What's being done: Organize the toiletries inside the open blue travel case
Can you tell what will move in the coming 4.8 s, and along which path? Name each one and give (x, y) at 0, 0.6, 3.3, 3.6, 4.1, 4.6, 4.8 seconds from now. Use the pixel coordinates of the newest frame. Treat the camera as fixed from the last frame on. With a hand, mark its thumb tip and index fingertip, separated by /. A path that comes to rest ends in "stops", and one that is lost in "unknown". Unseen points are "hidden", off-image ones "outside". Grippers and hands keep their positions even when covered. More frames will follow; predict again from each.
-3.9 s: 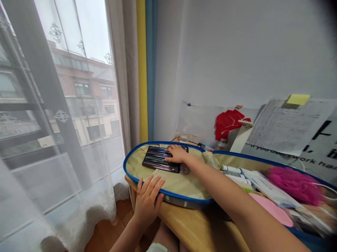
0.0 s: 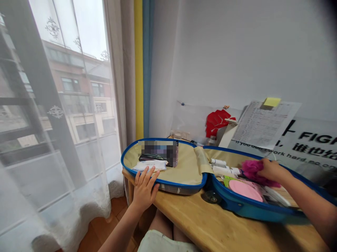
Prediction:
magenta bath pouf: (255, 171) (192, 137) (136, 155) stops
white, red and blue toothpaste tube: hidden hidden hidden (168, 147) (153, 163) (151, 163) (151, 164)
right hand: (258, 169)/(255, 164) (199, 139)/(198, 133) unknown

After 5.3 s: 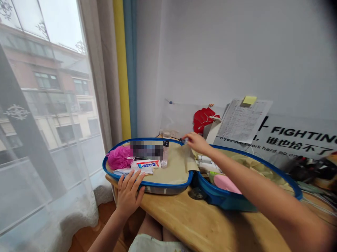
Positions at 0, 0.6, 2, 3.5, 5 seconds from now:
round pink sponge pad: (226, 183) (226, 183) (217, 150) (166, 169) (166, 169)
slim pink and green sachet: hidden hidden (224, 176) (224, 176) (222, 164)
right hand: (188, 141)/(182, 140) (221, 165)/(221, 164) (217, 145)/(213, 146) (195, 145)/(193, 149) (217, 162)/(219, 160)

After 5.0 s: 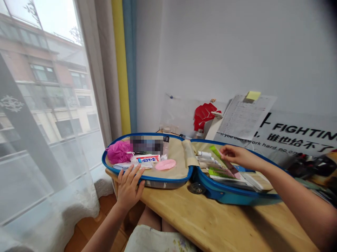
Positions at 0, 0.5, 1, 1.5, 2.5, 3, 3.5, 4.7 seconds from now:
slim pink and green sachet: (222, 160) (169, 144) (164, 147) stops
slim pink and green sachet: (220, 174) hidden hidden hidden (214, 173) (223, 165) (175, 142) (166, 149)
right hand: (217, 157)/(220, 156) (168, 138)/(168, 138) (161, 146)/(163, 145) (163, 142)/(165, 139) (221, 176)/(218, 174) (217, 164)/(222, 162) (175, 132)/(176, 135) (164, 143)/(166, 140)

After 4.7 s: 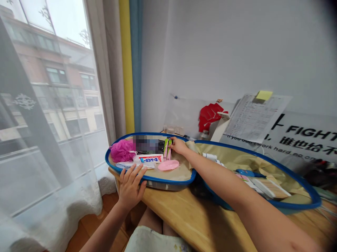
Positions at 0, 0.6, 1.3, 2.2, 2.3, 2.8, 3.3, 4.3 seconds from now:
slim pink and green sachet: (225, 175) (225, 175) (223, 173) (174, 148) stops
right hand: (167, 144)/(169, 141) (193, 133)/(194, 134) (233, 178)/(230, 175) (172, 144)/(173, 145) (172, 145)/(173, 147) (170, 148)/(171, 149) (195, 130)/(196, 131) (221, 173)/(222, 169)

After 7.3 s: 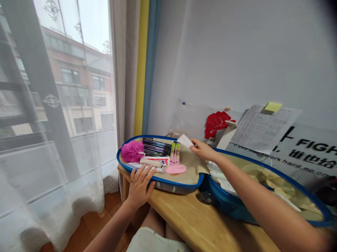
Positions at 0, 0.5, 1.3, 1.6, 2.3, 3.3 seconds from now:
small white tube: (186, 141) (152, 154) stops
small clear bottle with white cap: hidden hidden hidden (213, 163) (214, 152) (156, 148)
right hand: (190, 147)/(187, 144) (155, 155)/(156, 150) (200, 149)/(202, 151) (215, 167)/(217, 167) (214, 153)/(217, 155) (158, 146)/(160, 145)

